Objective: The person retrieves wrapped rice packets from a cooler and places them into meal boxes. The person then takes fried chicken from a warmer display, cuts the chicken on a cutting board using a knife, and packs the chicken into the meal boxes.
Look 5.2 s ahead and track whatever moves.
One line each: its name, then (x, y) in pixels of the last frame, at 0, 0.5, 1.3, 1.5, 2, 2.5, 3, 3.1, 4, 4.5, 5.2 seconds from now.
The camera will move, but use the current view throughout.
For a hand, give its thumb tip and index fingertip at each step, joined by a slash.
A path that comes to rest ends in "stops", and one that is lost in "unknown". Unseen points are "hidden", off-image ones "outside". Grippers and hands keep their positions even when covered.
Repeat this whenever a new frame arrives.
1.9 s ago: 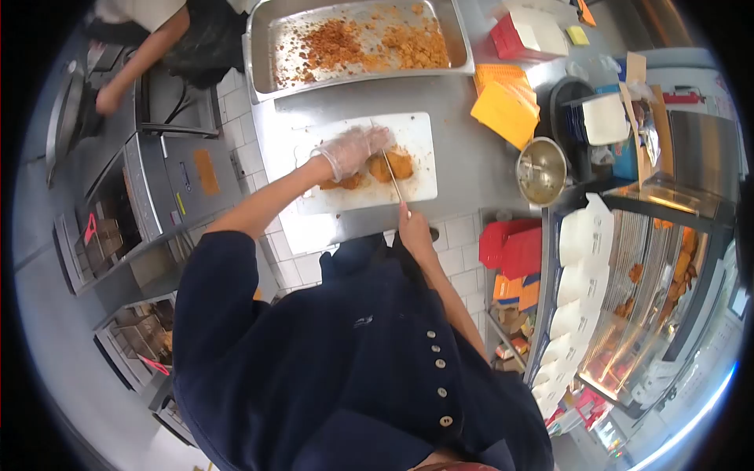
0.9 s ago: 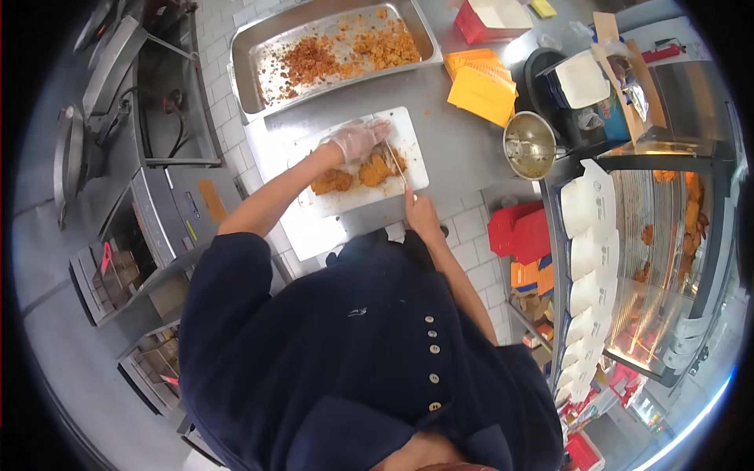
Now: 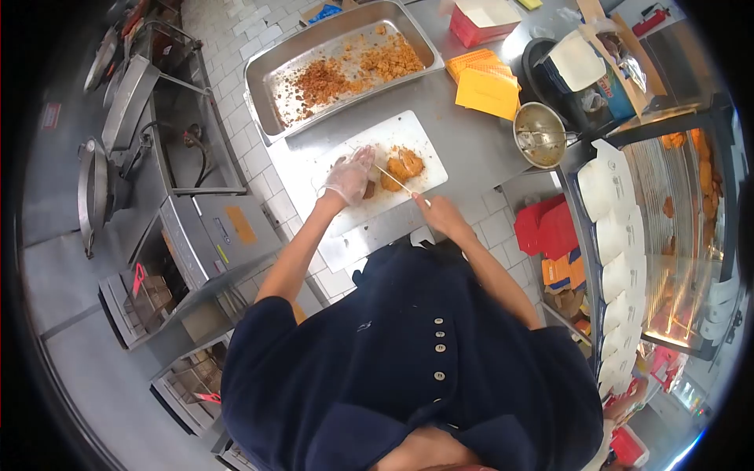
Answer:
long kitchen knife: (398, 183) (416, 184) (516, 277) (522, 297) (510, 373) (494, 370) (520, 347) (525, 339) (386, 187) (380, 182) (397, 180)
fried chicken piece: (401, 168) (403, 169) (400, 120) (478, 158) (598, 354) (605, 384) stops
fried chicken piece: (364, 191) (364, 191) (364, 191) (364, 191) (364, 191) (364, 191) (364, 191) (364, 191) (380, 178) stops
left hand: (362, 178)/(371, 152) (392, 194)/(399, 156) (416, 133)/(414, 120) (500, 157)/(496, 153) (616, 364)/(610, 368) (620, 387)/(611, 394) (501, 225)/(486, 218) (441, 211)/(421, 203) (352, 172)/(365, 152) (350, 174)/(365, 155) (365, 172)/(387, 153)
right hand: (415, 195)/(433, 214) (434, 208)/(445, 229) (510, 297)/(491, 313) (510, 322)/(490, 333) (501, 381)/(482, 379) (487, 378)/(470, 373) (516, 358)/(502, 369) (522, 352)/(509, 364) (400, 204)/(410, 222) (398, 203)/(409, 221) (410, 204)/(423, 222)

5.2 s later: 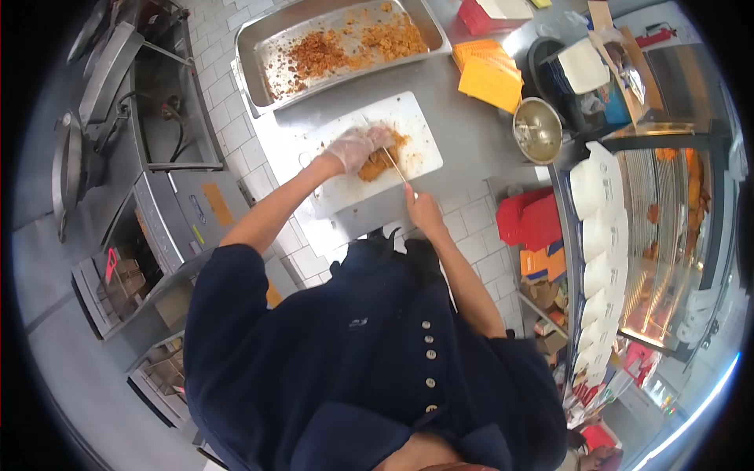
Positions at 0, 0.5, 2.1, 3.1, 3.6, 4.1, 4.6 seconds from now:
long kitchen knife: (394, 162) (372, 177) (527, 286) (518, 369) (515, 352) (519, 343) (506, 352)
fried chicken piece: (379, 159) (377, 159) (379, 125) (578, 359) stops
left hand: (360, 152)/(386, 134) (337, 171)/(352, 148) (396, 119)/(396, 124) (598, 367)/(592, 370) (696, 258)/(702, 247) (705, 236)/(709, 219) (698, 223)/(701, 213)
right hand: (407, 188)/(417, 208) (387, 193)/(405, 207) (516, 308)/(496, 317) (511, 374)/(502, 373) (519, 349)/(509, 353) (524, 349)/(513, 353) (511, 350)/(499, 356)

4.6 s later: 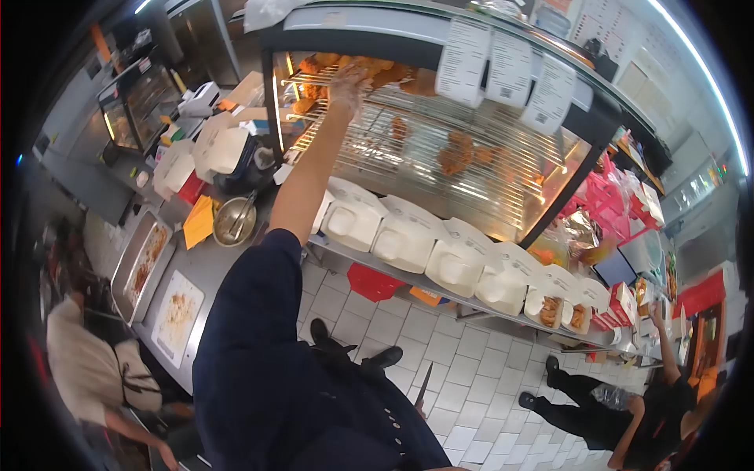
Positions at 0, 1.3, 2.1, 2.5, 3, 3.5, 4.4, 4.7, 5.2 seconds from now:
long kitchen knife: (422, 392) (179, 319) (179, 310) (171, 316) (170, 323) (171, 321) (243, 298) (319, 319) (426, 414)
fried chicken piece: (357, 73) (191, 318) (190, 316) (187, 315) (185, 316) (188, 315) (186, 306) (189, 288) (473, 297)
left hand: (354, 73)/(354, 64) (163, 322)/(163, 307) (163, 316)/(163, 298) (158, 325)/(156, 307) (157, 334)/(154, 316) (170, 335)/(158, 322) (183, 303)/(179, 296) (188, 277)/(190, 277) (490, 292)/(483, 293)
right hand: (427, 386)/(414, 402) (181, 322)/(198, 330) (182, 313)/(200, 319) (176, 317)/(195, 323) (173, 323)/(192, 330) (181, 324)/(200, 332) (251, 318)/(258, 338) (317, 346)/(314, 364) (416, 424)/(396, 430)

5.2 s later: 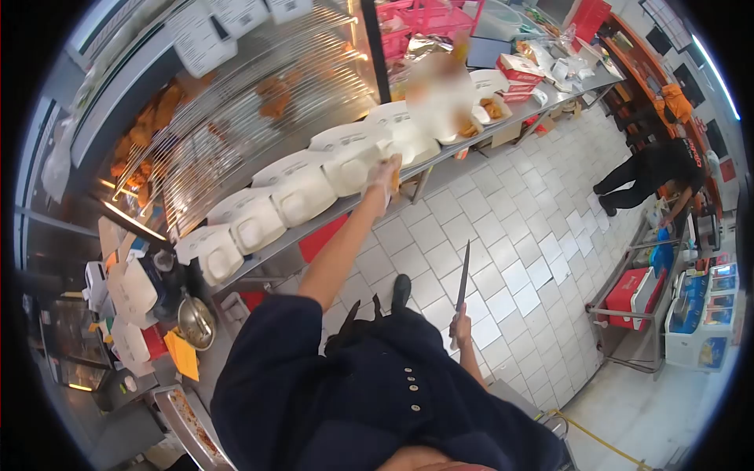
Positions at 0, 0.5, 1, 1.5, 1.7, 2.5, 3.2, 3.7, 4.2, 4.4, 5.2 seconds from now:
long kitchen knife: (462, 288) (455, 281) (435, 270) (434, 323) (440, 315) (292, 352) (255, 440) (257, 433) (248, 435) (246, 429) (257, 438)
fried chicken piece: (392, 174) (422, 142) stops
fried chicken piece: hidden hidden hidden (136, 129) (132, 137) (249, 441) stops
left hand: (395, 157)/(393, 163) (313, 160)/(310, 154) (150, 112)/(137, 110) (140, 111)/(132, 113) (148, 134)/(141, 129) (257, 440)/(248, 444) (258, 454)/(244, 444) (255, 449)/(244, 440) (251, 445)/(239, 437) (250, 442)/(236, 433) (262, 457)/(246, 448)
right hand: (465, 303)/(457, 322) (458, 293)/(453, 312) (441, 283)/(437, 303) (426, 307)/(425, 328) (427, 305)/(429, 325) (312, 357)/(330, 354) (256, 438)/(269, 428) (258, 432)/(270, 422) (249, 433)/(261, 423) (247, 427)/(258, 415) (257, 435)/(269, 423)

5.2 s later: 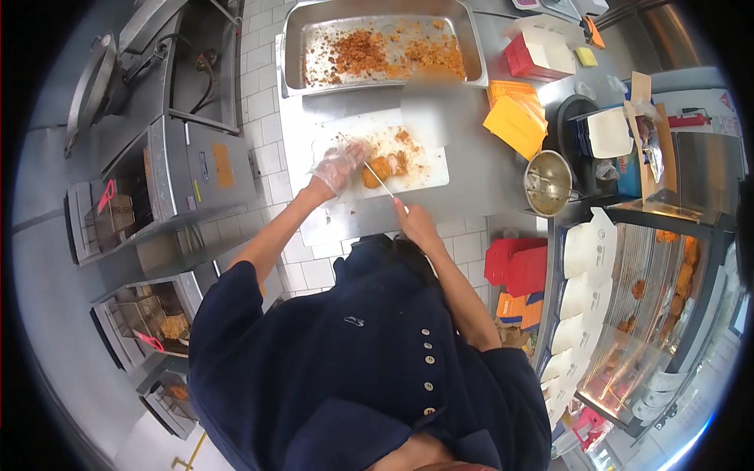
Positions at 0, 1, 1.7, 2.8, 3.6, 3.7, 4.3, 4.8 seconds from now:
long kitchen knife: (382, 184) (459, 230) (441, 366) (464, 387) (436, 390) (442, 389) (462, 348) (431, 206)
fried chicken piece: (384, 168) (387, 167) (525, 282) (549, 373) stops
fried chicken piece: hidden hidden hidden hidden (679, 312) (680, 316) (452, 218) (405, 174)
left hand: (341, 169)/(364, 149) (397, 185)/(402, 173) (536, 309)/(535, 304) (668, 343)/(675, 330) (669, 321)/(678, 317) (669, 327)/(676, 321) (460, 225)/(452, 203) (393, 175)/(389, 156)
right hand: (397, 202)/(407, 220) (464, 259)/(452, 278) (433, 371)/(414, 366) (456, 390)/(443, 384) (432, 393)/(418, 388) (434, 391)/(422, 387) (456, 357)/(440, 365) (440, 237)/(434, 257)

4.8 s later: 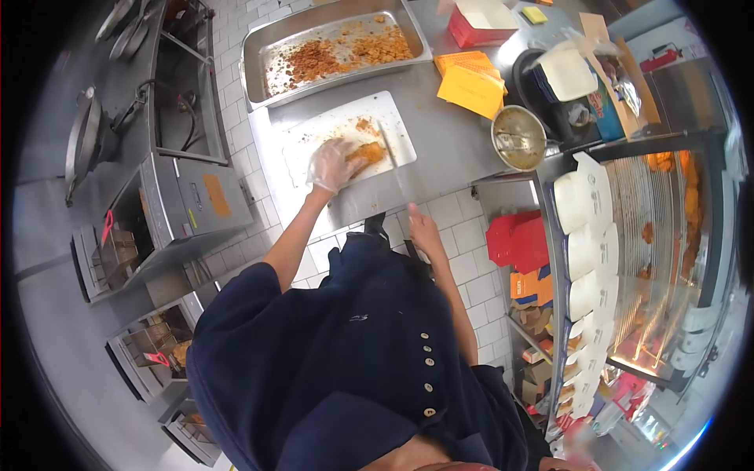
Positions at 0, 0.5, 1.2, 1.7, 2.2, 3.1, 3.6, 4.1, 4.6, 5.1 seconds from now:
long kitchen knife: (399, 181) (364, 167) (380, 155) (357, 170) (355, 171) (468, 204) (520, 342) (565, 367) (600, 353) (515, 401)
fried chicken piece: (366, 155) (367, 164) (369, 161) (368, 161) (366, 158) (363, 150) (541, 233) (580, 304) stops
left hand: (355, 158)/(348, 141) (332, 147)/(349, 130) (347, 137)/(365, 121) (324, 158)/(340, 137) (324, 165)/(334, 140) (372, 165)/(382, 156) (568, 268)/(574, 255) (609, 296)/(623, 307) (644, 292)/(654, 280) (686, 270)/(692, 255)
right hand: (414, 210)/(414, 232) (376, 181)/(387, 202) (391, 173)/(402, 195) (372, 185)/(383, 204) (371, 190)/(385, 206) (467, 231)/(455, 244) (502, 354)/(483, 355) (541, 362)/(545, 362) (583, 344)/(583, 340) (504, 390)/(498, 386)

